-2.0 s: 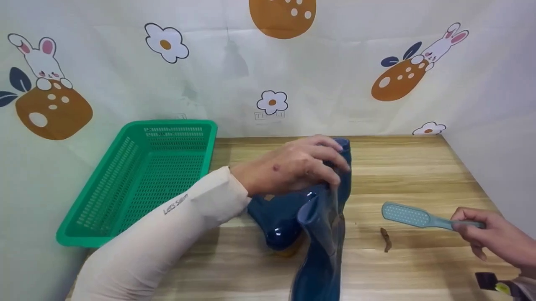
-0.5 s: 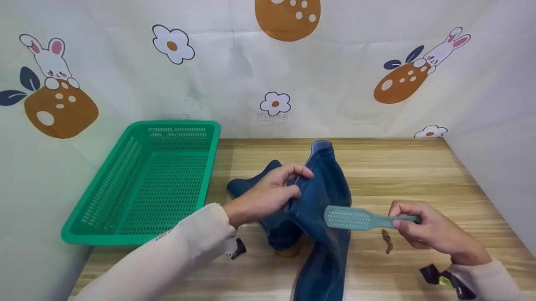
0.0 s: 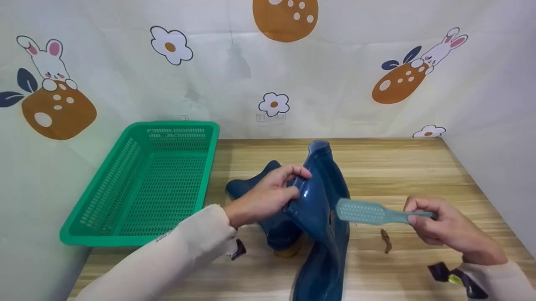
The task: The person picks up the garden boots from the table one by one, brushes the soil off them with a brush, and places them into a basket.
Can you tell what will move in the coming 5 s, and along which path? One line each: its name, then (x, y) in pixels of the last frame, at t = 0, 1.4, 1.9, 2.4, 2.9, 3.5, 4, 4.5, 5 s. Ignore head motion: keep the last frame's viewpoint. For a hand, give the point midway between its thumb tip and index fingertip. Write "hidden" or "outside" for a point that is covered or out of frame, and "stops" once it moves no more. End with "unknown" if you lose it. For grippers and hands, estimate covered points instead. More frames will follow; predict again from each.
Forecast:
dark blue rubber boot: (324, 222) (322, 222) (320, 222) (321, 223) (320, 222) (327, 221) (322, 194) (272, 145) (219, 122)
light teal brush: (380, 215) (376, 225) (364, 220) (371, 217) (379, 218) (404, 216) (408, 215) (403, 212) (393, 210)
left hand: (301, 185) (296, 186) (295, 185) (297, 185) (304, 183) (321, 182) (301, 141) (232, 85) (151, 54)
right hand: (406, 225) (400, 234) (389, 230) (397, 228) (403, 229) (431, 231) (435, 230) (427, 228) (422, 227)

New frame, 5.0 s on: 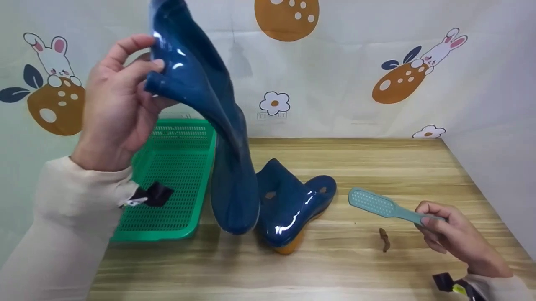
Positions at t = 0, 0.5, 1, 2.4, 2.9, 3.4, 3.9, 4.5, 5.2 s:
dark blue rubber boot: (219, 119) (188, 107) (172, 107) (129, 134) (131, 144) (138, 149) (137, 153) (136, 155) (134, 156)
left hand: (153, 51) (106, 44) (89, 49) (63, 81) (79, 99) (87, 110) (87, 111) (92, 106) (89, 105)

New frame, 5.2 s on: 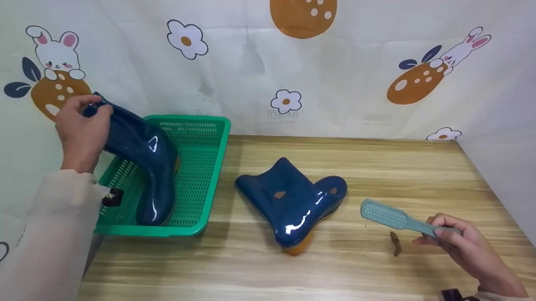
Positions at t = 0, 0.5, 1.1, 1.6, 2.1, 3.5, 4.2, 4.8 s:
light teal brush: (405, 221) (404, 218) (402, 218) (397, 216) (396, 215) (396, 217) (369, 215) (335, 200)
left hand: (103, 100) (164, 115) (221, 134) (246, 155) (259, 174) (254, 172) (261, 172) (268, 186)
right hand: (429, 235) (428, 232) (426, 231) (421, 228) (420, 227) (420, 229) (391, 223) (355, 210)

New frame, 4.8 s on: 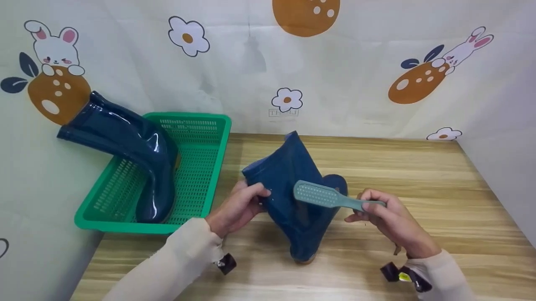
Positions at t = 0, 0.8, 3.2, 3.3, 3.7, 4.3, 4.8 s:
light teal brush: (337, 199) (347, 205) (340, 199) (337, 201) (358, 204) (373, 225) (356, 209)
right hand: (357, 210) (367, 219) (363, 213) (360, 214) (379, 218) (396, 236) (380, 222)

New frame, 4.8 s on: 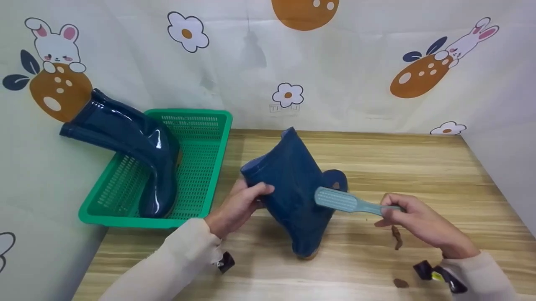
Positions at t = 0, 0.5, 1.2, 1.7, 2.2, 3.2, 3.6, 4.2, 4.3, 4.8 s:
dark blue rubber boot: (296, 193) (296, 189) (293, 189) (294, 191) (284, 199) (281, 200) (279, 201) (282, 199) stops
light teal brush: (356, 204) (365, 205) (379, 207) (381, 206) (377, 205) (369, 202) (350, 207) (356, 206) (356, 207) (376, 207)
left hand: (269, 177) (272, 169) (269, 167) (271, 164) (258, 165) (251, 178) (250, 177) (260, 174) (261, 175) (258, 170)

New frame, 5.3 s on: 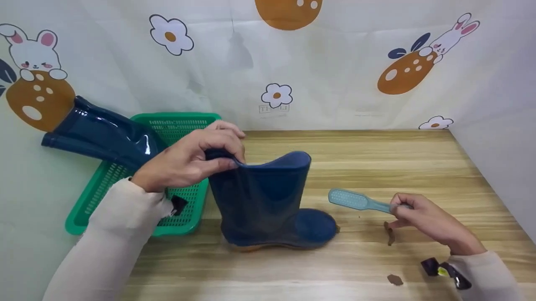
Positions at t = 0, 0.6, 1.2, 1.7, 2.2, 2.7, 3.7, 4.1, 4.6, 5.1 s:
dark blue rubber boot: (265, 205) (283, 211) (287, 210) (284, 211) (286, 210) (288, 210) (283, 208) stops
light teal brush: (367, 203) (365, 204) (364, 204) (362, 206) (350, 199) (325, 193) (333, 199) (325, 194) (339, 200) (333, 196)
left hand: (237, 167) (264, 161) (273, 144) (269, 135) (261, 140) (262, 144) (250, 144) (250, 144) (246, 143) (245, 143)
right hand: (391, 216) (390, 217) (387, 218) (385, 218) (373, 211) (346, 206) (354, 211) (348, 208) (363, 210) (357, 209)

